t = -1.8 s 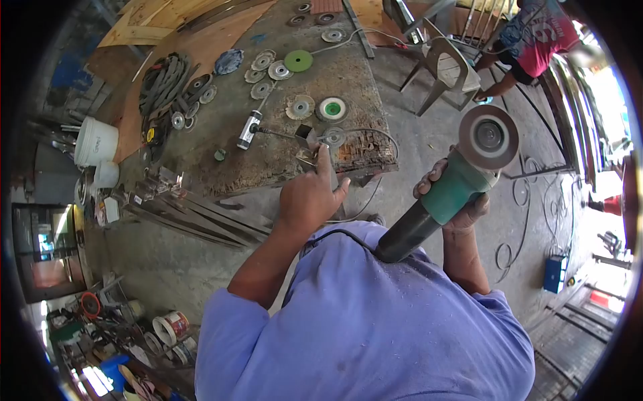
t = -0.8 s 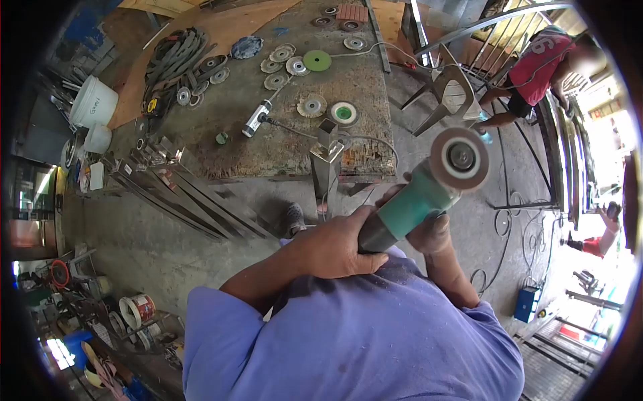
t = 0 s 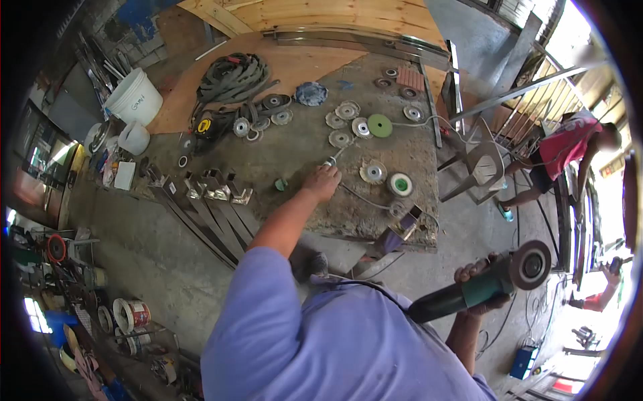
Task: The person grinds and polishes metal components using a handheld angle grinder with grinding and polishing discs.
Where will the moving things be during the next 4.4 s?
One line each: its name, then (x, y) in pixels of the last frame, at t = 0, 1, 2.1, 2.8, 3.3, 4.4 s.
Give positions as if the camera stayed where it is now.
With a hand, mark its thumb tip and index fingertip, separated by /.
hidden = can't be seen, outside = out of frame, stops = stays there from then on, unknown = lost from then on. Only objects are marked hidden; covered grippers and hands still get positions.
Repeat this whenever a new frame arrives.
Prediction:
green angle grinder: (480, 288) (478, 286) (496, 292) (460, 292) (395, 311) (276, 274)
reddish-brown sanding disc: (530, 265) (524, 259) (530, 272) (491, 265) (406, 267) (268, 242)
round metal lock nut: (533, 265) (526, 259) (532, 272) (493, 265) (405, 267) (265, 241)
left hand: (335, 182)/(335, 179) (333, 159)/(323, 165) (439, 311)/(438, 290) (458, 313)/(437, 267) (395, 293)/(415, 269) (236, 257)/(270, 247)
right hand: (509, 304)/(494, 252) (508, 300)/(489, 254) (518, 305)/(498, 266) (465, 306)/(445, 278) (415, 331)/(403, 304) (379, 137)/(380, 128)

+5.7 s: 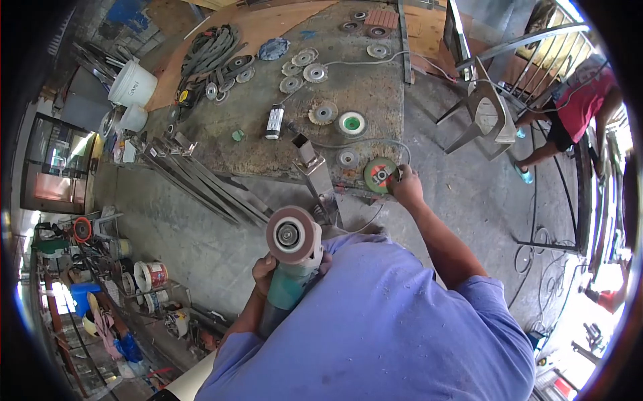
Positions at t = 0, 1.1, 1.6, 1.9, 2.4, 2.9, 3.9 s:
green angle grinder: (287, 286) (274, 294) (262, 285) (268, 274) (279, 260) (286, 256) (297, 257)
reddish-brown sanding disc: (290, 235) (273, 249) (266, 241) (271, 228) (296, 217) (308, 214) (311, 219)
square steel tube: (316, 175) (299, 170) (315, 165) (317, 165) (312, 162) stops
round metal lock nut: (287, 235) (270, 249) (264, 241) (269, 228) (296, 217) (315, 221) hidden
left hand: (268, 255)/(311, 233) (255, 271)/(292, 249) (245, 259)/(284, 239) (251, 248)/(291, 229) (271, 236)/(301, 214) (287, 232)/(312, 209) (304, 236)/(323, 210)
right hand: (392, 177)/(400, 167) (301, 190)/(302, 158) (310, 188)/(322, 161) (313, 188)/(328, 162) (371, 195)/(380, 178) (296, 246)/(298, 188) (298, 237)/(298, 194)

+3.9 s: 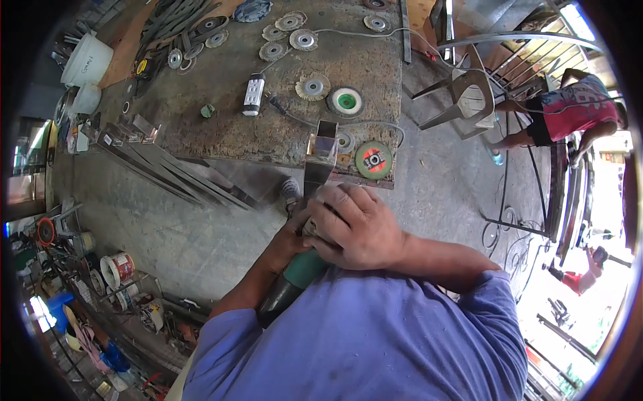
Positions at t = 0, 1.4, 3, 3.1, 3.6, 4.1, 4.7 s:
green angle grinder: (304, 268) (322, 244) (421, 234) (420, 236) (418, 240) (371, 241) (294, 266)
reddish-brown sanding disc: (323, 227) (397, 229) (356, 338) (339, 389) hidden hidden hidden
left hand: (316, 246)/(326, 208) (360, 227)/(360, 202) (458, 264)/(445, 249) (458, 266)/(445, 252) (462, 264)/(448, 251) (391, 215)/(395, 204) (285, 240)/(319, 216)
right hand: (314, 252)/(312, 201) (381, 256)/(384, 242) (351, 341)/(348, 340) (336, 395)/(336, 390) (409, 292)/(402, 290) (426, 199)/(422, 196) (382, 161)/(401, 162)

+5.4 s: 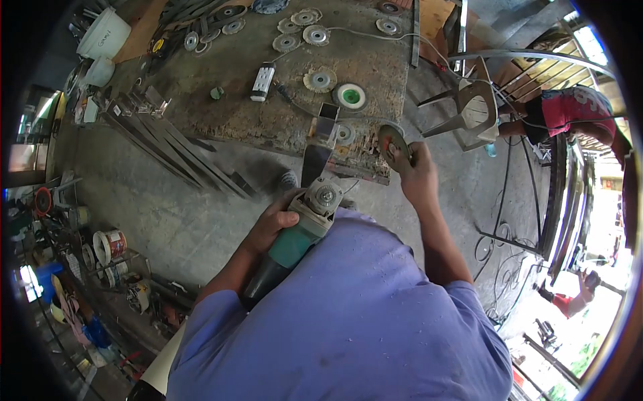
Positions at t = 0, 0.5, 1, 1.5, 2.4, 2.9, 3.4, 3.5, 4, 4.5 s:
green angle grinder: (291, 245) (295, 248) (295, 250) (298, 246) (299, 248) (300, 248) (313, 250) (323, 242) (417, 199) (490, 206)
green grinding disc with orange label: (393, 147) (337, 201) (332, 202) (337, 197) (341, 201) (346, 201) (354, 210) (365, 212) (485, 146) (550, 162)
round metal lock nut: hidden hidden hidden hidden (344, 200) (347, 200) (407, 178) (421, 173) (488, 148) (552, 157)
left hand: (294, 217)/(316, 194) (305, 213)/(320, 190) (300, 221)/(320, 194) (307, 217)/(323, 192) (311, 220)/(324, 191) (312, 220)/(325, 190) (335, 231)/(349, 184) (348, 223)/(356, 175) (462, 190)/(462, 122) (430, 263)/(439, 214)
right hand: (397, 156)/(406, 155) (360, 231)/(343, 219) (353, 234)/(339, 221) (363, 194)/(360, 172) (357, 210)/(354, 188) (360, 230)/(365, 209) (350, 231)/(343, 198) (357, 216)/(359, 184) (482, 177)/(451, 143) (533, 227)/(501, 169)

